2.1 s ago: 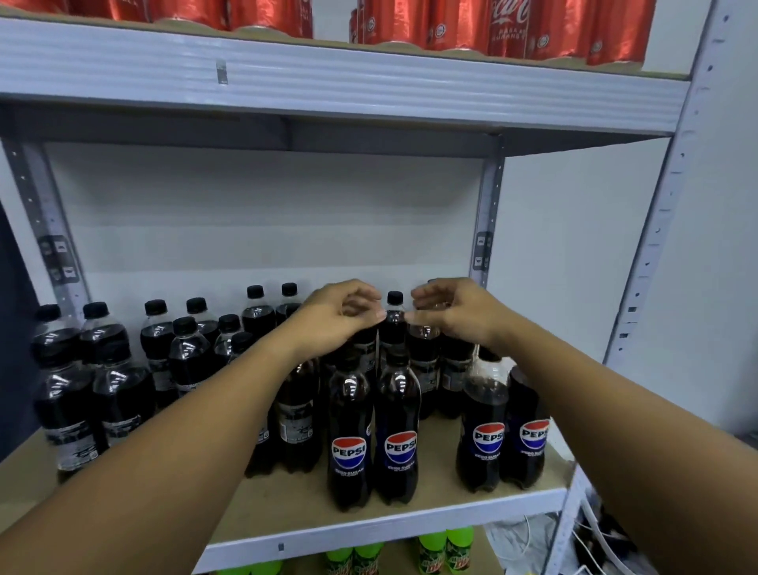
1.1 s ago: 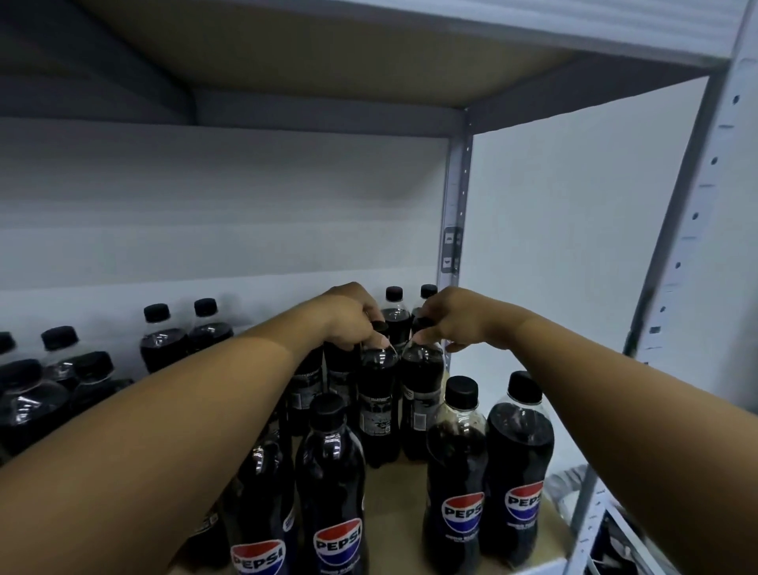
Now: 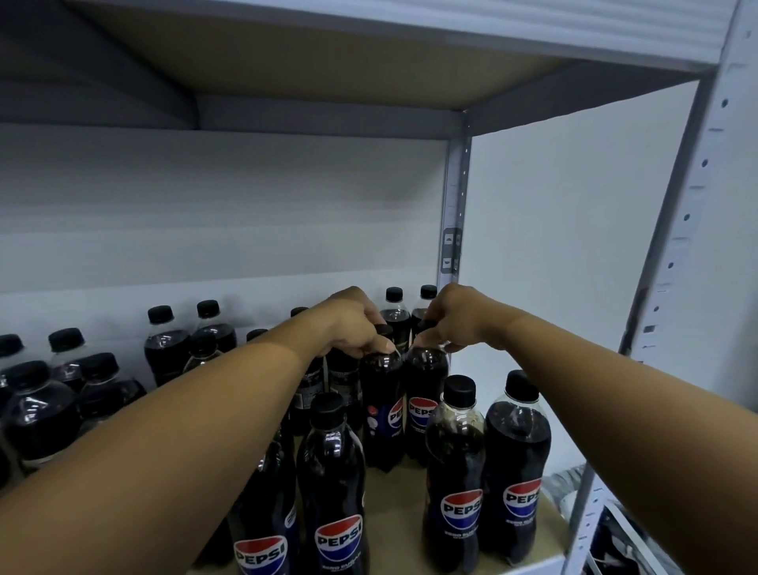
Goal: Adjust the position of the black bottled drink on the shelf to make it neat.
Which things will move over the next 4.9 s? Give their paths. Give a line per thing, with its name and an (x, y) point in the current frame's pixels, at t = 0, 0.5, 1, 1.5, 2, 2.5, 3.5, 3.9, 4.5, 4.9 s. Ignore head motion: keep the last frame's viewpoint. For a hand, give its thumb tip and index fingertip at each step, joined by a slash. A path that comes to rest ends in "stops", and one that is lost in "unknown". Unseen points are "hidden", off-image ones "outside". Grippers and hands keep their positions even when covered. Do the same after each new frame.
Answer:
black Pepsi bottle: (383, 405) (384, 408) (384, 409) (407, 419) (416, 420) (414, 416) (423, 410) stops
black Pepsi bottle: (424, 397) (425, 398) (424, 400) (461, 374) (479, 383) (476, 381) (470, 374) stops
left hand: (392, 351)/(385, 337) (384, 363)/(388, 348) (390, 371)/(390, 346) (419, 377)/(417, 350) (437, 375)/(436, 347) (436, 374)/(435, 346) (406, 288)/(392, 269) (405, 300)/(392, 291) (401, 302)/(398, 293) (400, 304)/(399, 294)
right hand: (414, 340)/(428, 337) (414, 345)/(420, 343) (416, 352)/(421, 347) (447, 362)/(452, 352) (464, 360)/(466, 349) (461, 359)/(466, 347) (421, 286)/(441, 285) (422, 296)/(434, 294) (423, 297)/(423, 296) (423, 300)/(422, 295)

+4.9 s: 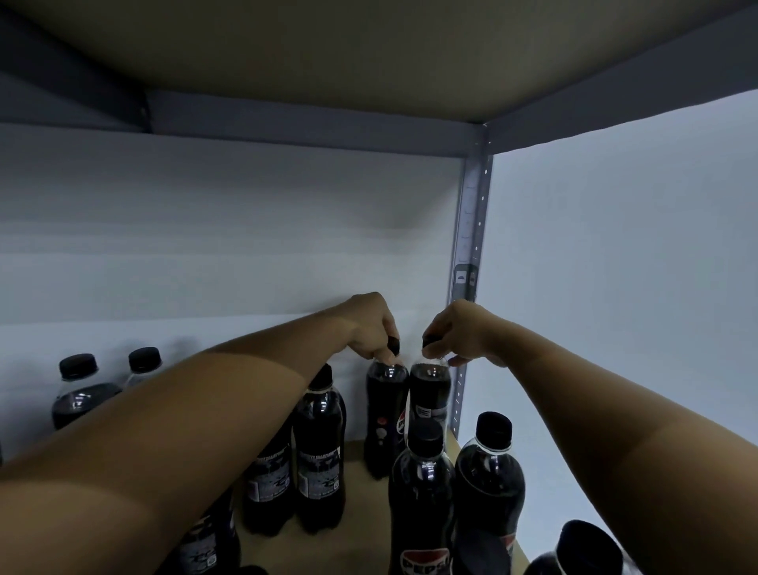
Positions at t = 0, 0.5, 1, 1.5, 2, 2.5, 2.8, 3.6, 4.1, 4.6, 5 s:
black Pepsi bottle: (386, 415) (385, 420) (384, 423) (385, 426) (394, 445) (394, 447) (393, 446) (381, 487) stops
black Pepsi bottle: (430, 391) (428, 392) (427, 391) (429, 394) (449, 417) (452, 420) (452, 420) (451, 394) (450, 380) stops
black Pepsi bottle: hidden hidden hidden hidden hidden hidden hidden (101, 469) (103, 487) (115, 536) (124, 523)
black Pepsi bottle: hidden hidden hidden hidden hidden hidden hidden (183, 477) (181, 503) (205, 496) (206, 492)
left hand: (396, 361)/(396, 345) (398, 364)/(390, 351) (395, 372)/(395, 345) (394, 370)/(392, 352) (408, 385)/(403, 366) (412, 394)/(409, 375) (412, 396)/(409, 378) (176, 415)/(166, 403) (113, 460)/(124, 435) (131, 494)/(134, 456) (124, 481)/(140, 441)
right hand: (426, 355)/(426, 346) (423, 357)/(426, 346) (418, 359)/(425, 340) (425, 361)/(424, 353) (444, 376)/(438, 365) (451, 383)/(445, 374) (450, 387)/(448, 375) (172, 407)/(201, 378) (161, 456)/(183, 426) (159, 487)/(188, 440) (156, 477)/(193, 432)

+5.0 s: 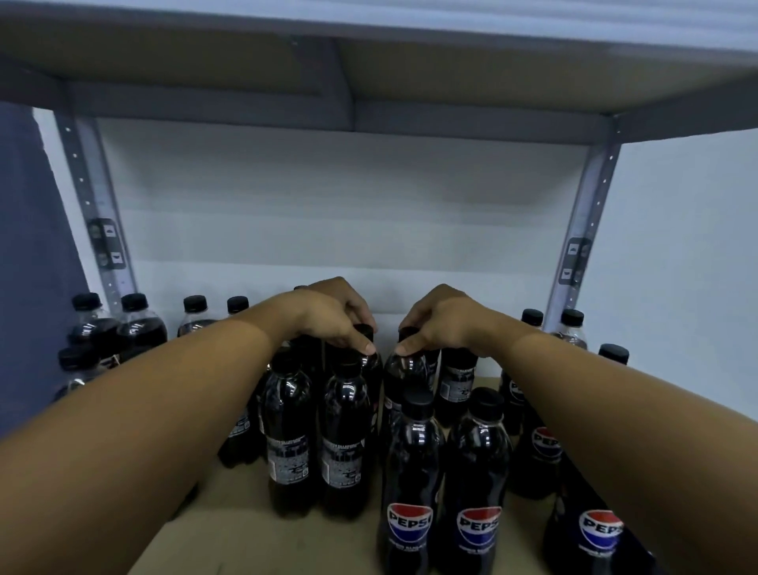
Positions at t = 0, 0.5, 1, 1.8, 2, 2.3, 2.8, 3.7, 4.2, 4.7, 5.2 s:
black Pepsi bottle: (368, 379) (361, 363) (359, 357) (372, 387) (384, 399) (400, 381) (409, 375) (409, 383) stops
black Pepsi bottle: (405, 373) (400, 386) (397, 385) (411, 376) (431, 376) (449, 385) (456, 380) (460, 385) stops
black Pepsi bottle: (456, 382) (456, 382) (456, 382) (456, 382) (456, 382) (456, 382) (456, 382) (456, 382) (462, 335) stops
left hand: (378, 352)/(376, 334) (369, 345)/(371, 324) (370, 346)/(356, 330) (378, 346)/(375, 332) (398, 350)/(394, 335) (418, 356)/(415, 340) (425, 365)/(422, 350) (442, 308)/(424, 298) (437, 323)/(423, 311) (433, 319)/(428, 309) (433, 322)/(436, 306)
right hand: (393, 353)/(402, 334) (381, 349)/(400, 334) (377, 351)/(402, 336) (403, 354)/(410, 335) (427, 359)/(427, 336) (448, 367)/(446, 351) (459, 374)/(455, 357) (458, 316)/(478, 311) (448, 316)/(470, 317) (454, 318)/(468, 317) (460, 321)/(461, 315)

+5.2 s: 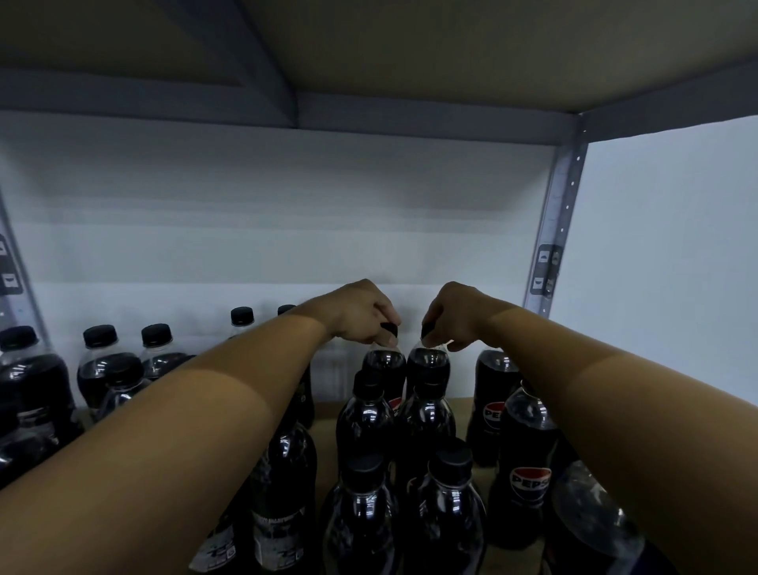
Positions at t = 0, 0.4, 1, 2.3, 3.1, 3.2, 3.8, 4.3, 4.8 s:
black Pepsi bottle: (365, 423) (365, 423) (365, 423) (359, 420) (344, 447) (336, 456) stops
black Pepsi bottle: (426, 417) (426, 417) (426, 417) (422, 423) (415, 431) (408, 417) stops
black Pepsi bottle: (385, 365) (385, 368) (364, 363) (359, 337) stops
black Pepsi bottle: (428, 360) (429, 362) (408, 366) (400, 348) stops
black Pepsi bottle: (360, 522) (360, 522) (360, 522) (360, 522) (360, 522) (360, 522) (360, 553) outside outside
black Pepsi bottle: (448, 515) (448, 515) (448, 515) (448, 515) (448, 515) (448, 515) (435, 546) outside outside
left hand: (394, 344)/(397, 326) (394, 353)/(396, 334) (372, 355)/(374, 336) (371, 429)/(374, 390) (364, 414)/(375, 358) (372, 386)/(377, 348) (366, 571)/(375, 481) (316, 554)/(351, 424) (205, 428)/(192, 383)
right hand: (424, 342)/(426, 335) (423, 350)/(424, 341) (407, 353)/(406, 341) (427, 415)/(414, 381) (417, 402)/(407, 359) (423, 398)/(420, 354) (453, 531)/(434, 467) (401, 502)/(404, 404) (230, 428)/(279, 378)

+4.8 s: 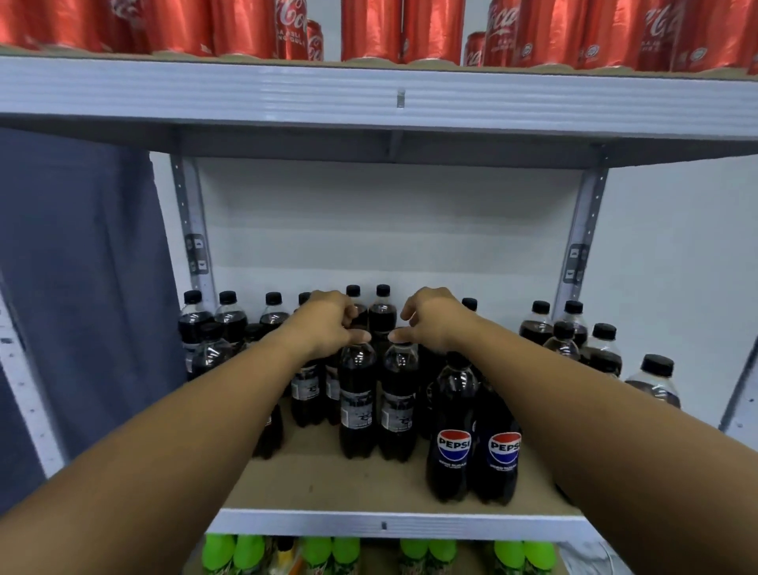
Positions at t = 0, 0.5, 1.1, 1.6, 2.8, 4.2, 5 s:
black Pepsi bottle: (358, 400) (355, 398) (356, 401) (355, 401) (323, 421) (303, 435) (303, 435)
black Pepsi bottle: (399, 401) (399, 401) (397, 403) (395, 402) (366, 423) (326, 445) (326, 445)
black Pepsi bottle: (211, 353) (211, 353) (211, 353) (211, 353) (211, 353) (211, 353) (205, 395)
black Pepsi bottle: (269, 433) (269, 433) (269, 433) (269, 433) (269, 433) (269, 433) (248, 396)
left hand: (370, 338)/(356, 318) (360, 341)/(356, 326) (368, 348)/(362, 328) (368, 346)/(361, 327) (326, 357)/(332, 352) (278, 339)/(285, 326) (222, 342)/(219, 325)
right hand: (388, 336)/(405, 317) (393, 346)/(392, 330) (383, 345)/(397, 335) (379, 349)/(396, 337) (355, 366)/(366, 350) (295, 334)/(313, 316) (246, 343)/(264, 330)

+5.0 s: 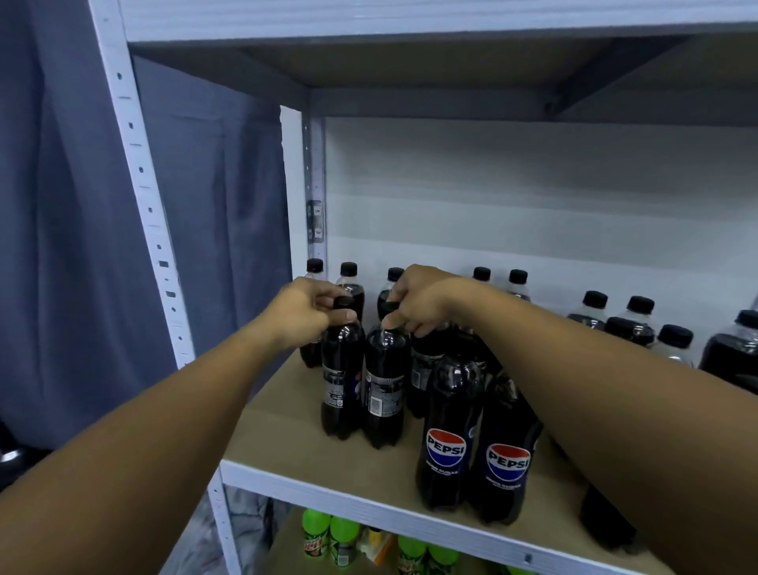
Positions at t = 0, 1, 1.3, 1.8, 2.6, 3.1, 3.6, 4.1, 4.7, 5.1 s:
black Pepsi bottle: (450, 429) (450, 429) (450, 429) (450, 429) (450, 429) (450, 429) (450, 429) (438, 431) (413, 427) (416, 424)
black Pepsi bottle: (505, 451) (505, 451) (505, 451) (505, 451) (505, 451) (505, 451) (505, 451) (502, 451) (472, 441) (473, 436)
black Pepsi bottle: (341, 373) (338, 377) (338, 380) (333, 381) (266, 400) (269, 403) (272, 348) stops
black Pepsi bottle: (385, 382) (381, 385) (383, 386) (379, 388) (319, 405) (319, 406) (327, 429) stops
left hand: (355, 318)/(349, 299) (345, 320)/(343, 298) (353, 323)/(342, 307) (355, 319)/(343, 306) (286, 325)/(289, 315) (296, 313)/(286, 287) (457, 320)/(446, 289) (462, 383)/(453, 343) (431, 378)/(434, 349) (454, 326)/(443, 312)
right hand: (383, 322)/(398, 309) (369, 329)/(385, 310) (378, 331)/(388, 323) (369, 336)/(381, 326) (307, 344)/(322, 331) (304, 346)/(327, 314) (473, 372)/(481, 319) (499, 380)/(504, 348) (467, 377)/(475, 347) (467, 296)/(484, 312)

